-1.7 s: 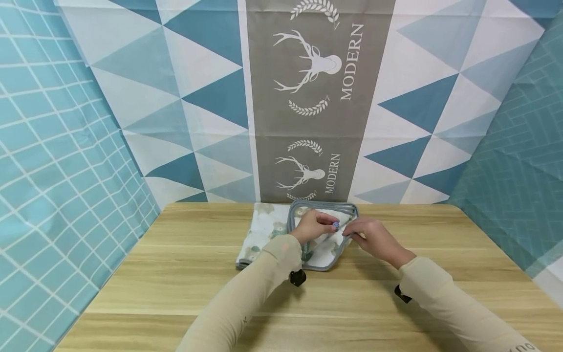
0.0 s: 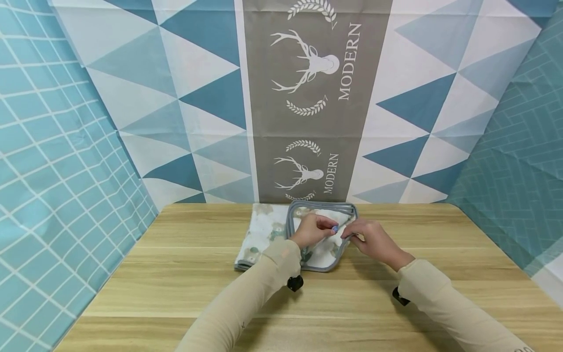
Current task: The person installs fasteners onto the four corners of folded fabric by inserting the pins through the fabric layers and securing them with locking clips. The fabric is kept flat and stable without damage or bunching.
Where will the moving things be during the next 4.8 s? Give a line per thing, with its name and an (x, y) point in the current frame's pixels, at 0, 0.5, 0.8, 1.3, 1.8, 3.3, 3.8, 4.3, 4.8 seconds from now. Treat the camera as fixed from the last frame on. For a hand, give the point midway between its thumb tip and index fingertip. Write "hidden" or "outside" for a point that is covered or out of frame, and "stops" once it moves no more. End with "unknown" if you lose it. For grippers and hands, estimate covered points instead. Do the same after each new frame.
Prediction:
small blue round fastener: (334, 230) (335, 230) (334, 229) (335, 230) (338, 234) (357, 259) stops
left hand: (333, 230) (334, 231) (333, 230) (334, 232) (336, 234) (254, 265) stops
right hand: (341, 239) (341, 240) (340, 240) (340, 240) (340, 240) (367, 260) (370, 276) (349, 234) (296, 207)

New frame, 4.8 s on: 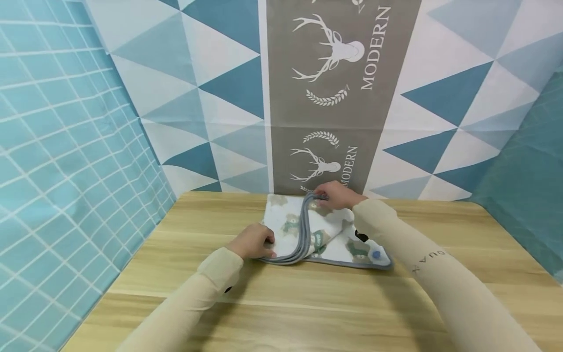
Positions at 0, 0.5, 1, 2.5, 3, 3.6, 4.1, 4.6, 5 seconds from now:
right hand: (311, 200) (311, 201) (313, 205) (372, 241) (320, 206) (309, 204) (321, 211) (352, 219) (377, 242)

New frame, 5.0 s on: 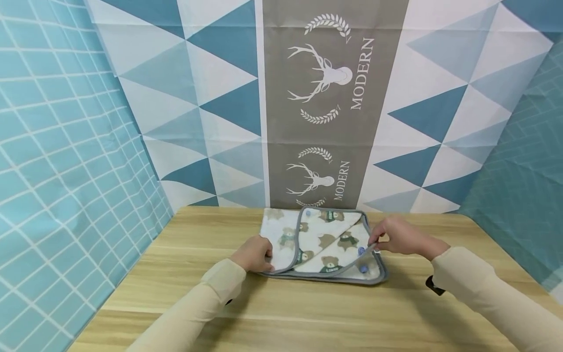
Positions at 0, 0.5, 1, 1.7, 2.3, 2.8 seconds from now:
right hand: (370, 251) (361, 250) (317, 217) (312, 215) (337, 216) (375, 248)

